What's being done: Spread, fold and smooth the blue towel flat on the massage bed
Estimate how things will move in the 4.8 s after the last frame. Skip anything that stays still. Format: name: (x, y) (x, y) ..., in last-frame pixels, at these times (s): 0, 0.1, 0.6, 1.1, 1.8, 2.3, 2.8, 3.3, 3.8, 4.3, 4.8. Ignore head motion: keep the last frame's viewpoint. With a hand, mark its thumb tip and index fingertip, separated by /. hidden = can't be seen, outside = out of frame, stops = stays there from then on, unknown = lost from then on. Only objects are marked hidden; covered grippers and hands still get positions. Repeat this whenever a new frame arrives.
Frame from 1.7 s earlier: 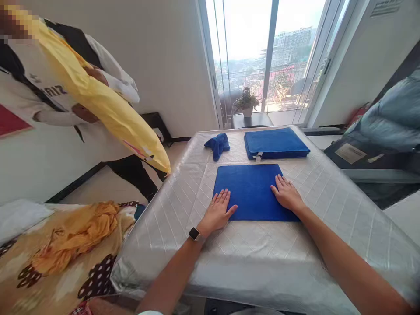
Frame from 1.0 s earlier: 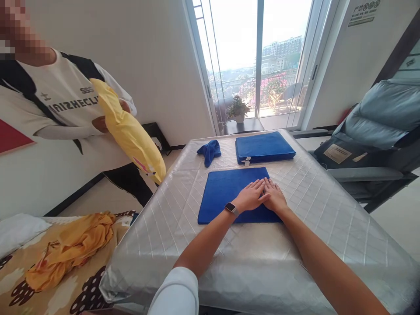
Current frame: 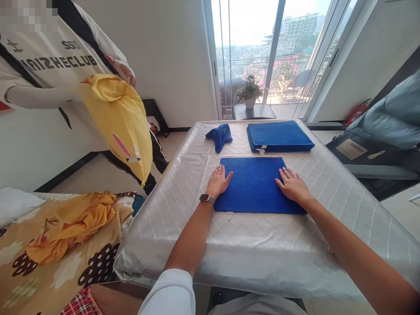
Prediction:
left hand: (232, 172)/(224, 167) (231, 172)/(223, 167) (231, 172)/(223, 167) (251, 172)/(243, 164) (241, 170)/(234, 164) (224, 166)/(217, 163) (222, 167)/(219, 164) (250, 171)/(249, 165) (277, 163)/(270, 158) (234, 162)/(225, 157) (234, 162)/(226, 157)
right hand: (276, 179)/(279, 170) (275, 176)/(278, 167) (273, 170)/(277, 163) (272, 170)/(276, 163) unknown

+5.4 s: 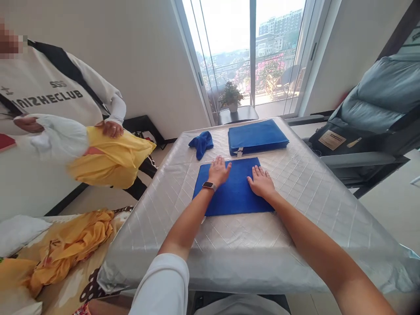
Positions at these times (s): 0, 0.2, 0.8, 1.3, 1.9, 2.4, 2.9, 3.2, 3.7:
left hand: (231, 164)/(224, 158) (260, 173)/(260, 166) (213, 183)/(208, 176) (212, 184)/(205, 176) (242, 200)/(241, 185) (221, 207)/(220, 192) (199, 218)/(201, 211) (199, 219)/(200, 212) (208, 218)/(202, 211)
right hand: (248, 177)/(253, 168) (250, 181)/(251, 169) (249, 177)/(254, 167) (252, 192)/(256, 180) (254, 203)/(257, 190) (258, 205)/(259, 191) (265, 210)/(262, 208) (265, 208)/(262, 210) (268, 207)/(268, 206)

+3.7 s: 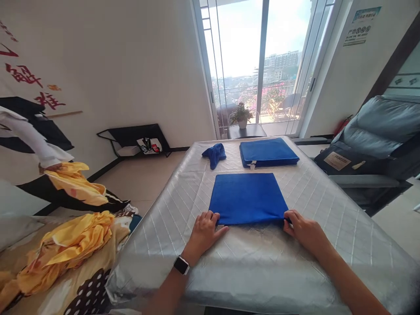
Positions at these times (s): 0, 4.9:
blue towel: (248, 199) (309, 214)
left hand: (225, 228)/(219, 220) (244, 152)/(240, 155)
right hand: (287, 219)/(286, 219) (353, 146)/(348, 152)

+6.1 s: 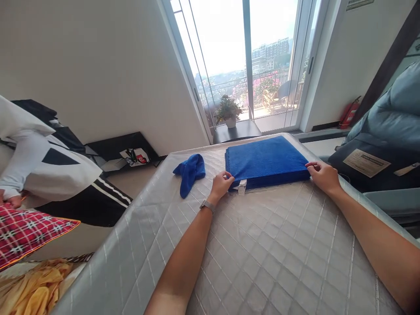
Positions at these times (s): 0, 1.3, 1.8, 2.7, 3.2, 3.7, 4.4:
blue towel: (190, 171) (183, 163) (197, 183) (242, 310) outside (243, 313) outside
left hand: (232, 178)/(232, 179) (164, 159)/(166, 158) (163, 151)/(169, 154) outside/(203, 267) outside outside outside
right hand: (309, 167)/(306, 167) (287, 173)/(283, 165) (283, 180)/(280, 179) (258, 302)/(261, 279) outside outside outside

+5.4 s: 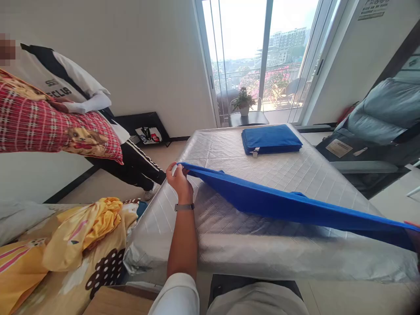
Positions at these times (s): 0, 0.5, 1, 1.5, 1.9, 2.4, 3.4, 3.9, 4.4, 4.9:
blue towel: (282, 205) (275, 191) (262, 165) (249, 188) (255, 191) stops

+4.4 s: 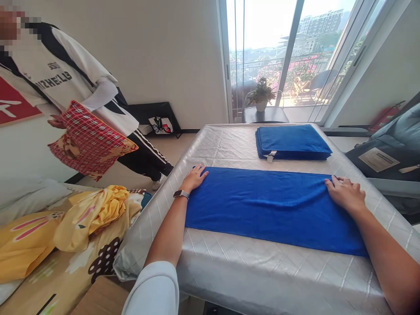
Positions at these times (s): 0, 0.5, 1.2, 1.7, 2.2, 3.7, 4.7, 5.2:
left hand: (207, 172)/(205, 166) (253, 182)/(254, 174) (235, 174)/(233, 167) (200, 172)/(197, 166) (199, 170)/(198, 166) (249, 176)/(249, 169) (223, 171)/(219, 164) (234, 195)/(231, 182)
right hand: (327, 179)/(330, 177) (257, 181)/(255, 173) (287, 183)/(287, 174) (318, 181)/(321, 174) (319, 180)/(320, 174) (253, 179)/(253, 170) (291, 177)/(292, 169) (282, 197)/(285, 185)

